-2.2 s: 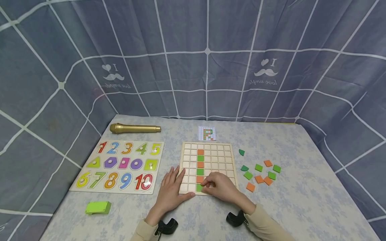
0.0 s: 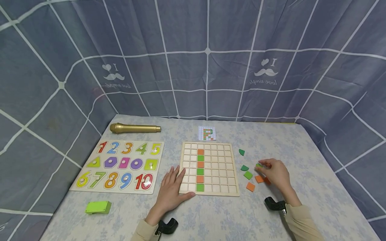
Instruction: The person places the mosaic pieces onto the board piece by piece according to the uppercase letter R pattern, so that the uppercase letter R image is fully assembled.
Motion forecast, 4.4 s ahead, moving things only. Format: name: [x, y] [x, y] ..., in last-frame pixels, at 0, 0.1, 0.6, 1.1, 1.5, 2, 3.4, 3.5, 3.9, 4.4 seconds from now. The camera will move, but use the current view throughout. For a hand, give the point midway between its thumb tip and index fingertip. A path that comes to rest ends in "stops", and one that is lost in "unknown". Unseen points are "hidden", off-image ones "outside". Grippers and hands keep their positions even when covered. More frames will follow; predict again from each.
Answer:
light green square tile: [259, 166] [259, 166] [259, 167] [251, 160] [223, 154] [207, 152] stops
right hand: [256, 166] [256, 167] [256, 169] [248, 162] [222, 155] [206, 152] [211, 151] [215, 150] [235, 148] [256, 152]

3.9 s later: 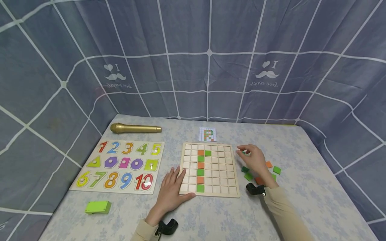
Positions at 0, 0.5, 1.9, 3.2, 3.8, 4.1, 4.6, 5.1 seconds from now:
orange square tile: [269, 165] hidden [267, 164] [222, 152] [214, 153] stops
right hand: [235, 150] [257, 153] [266, 165] [220, 152] [213, 153] [214, 153] [213, 153] [222, 150]

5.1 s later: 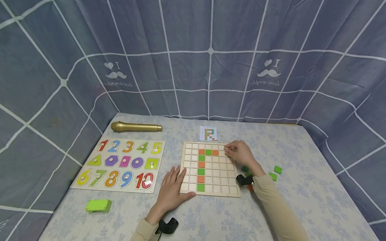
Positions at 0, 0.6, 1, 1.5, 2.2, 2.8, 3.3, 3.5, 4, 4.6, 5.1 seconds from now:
dark green quarter-circle tile: [243, 153] [243, 152] [243, 152] [243, 154] [244, 156] [233, 149] [222, 152] stops
right hand: [223, 149] [235, 150] [238, 153] [240, 154] [243, 157] [230, 151] [220, 153] [219, 153] [220, 153] [221, 155] [224, 153]

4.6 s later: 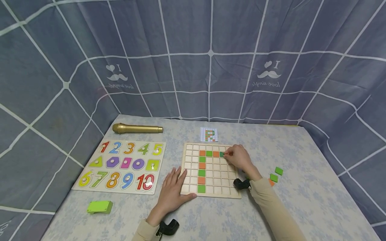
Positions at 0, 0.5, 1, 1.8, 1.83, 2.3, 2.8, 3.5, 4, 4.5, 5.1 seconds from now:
light green square tile: [279, 171] [279, 171] [279, 171] [279, 171] [279, 171] [280, 169] [279, 170] [266, 162] [232, 158] [224, 161] [223, 161]
right hand: [222, 156] [225, 154] [249, 149] [276, 162] [276, 162] [277, 168] [277, 171] [264, 164] [230, 159] [223, 160] [222, 161]

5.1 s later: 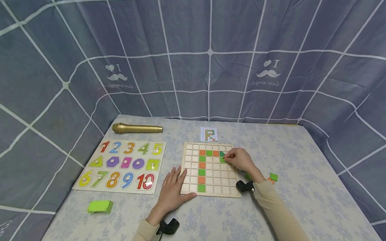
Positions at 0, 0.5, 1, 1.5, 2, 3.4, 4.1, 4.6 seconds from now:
dark green quarter-circle tile: [246, 169] [246, 169] [246, 169] [246, 169] [246, 169] [238, 164] [223, 166] [223, 166]
right hand: [222, 160] [221, 161] [229, 157] [240, 160] [242, 166] [236, 166] [221, 166] [222, 166]

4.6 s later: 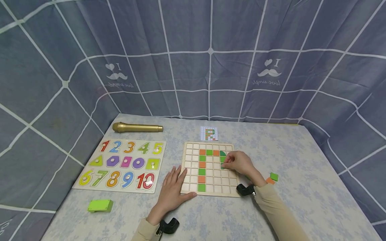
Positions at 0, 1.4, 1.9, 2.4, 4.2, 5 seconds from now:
light green square tile: [250, 176] [250, 176] [250, 175] [249, 174] [208, 164] [209, 165]
right hand: [222, 166] [243, 167] [246, 173] [248, 177] [207, 165] [209, 165]

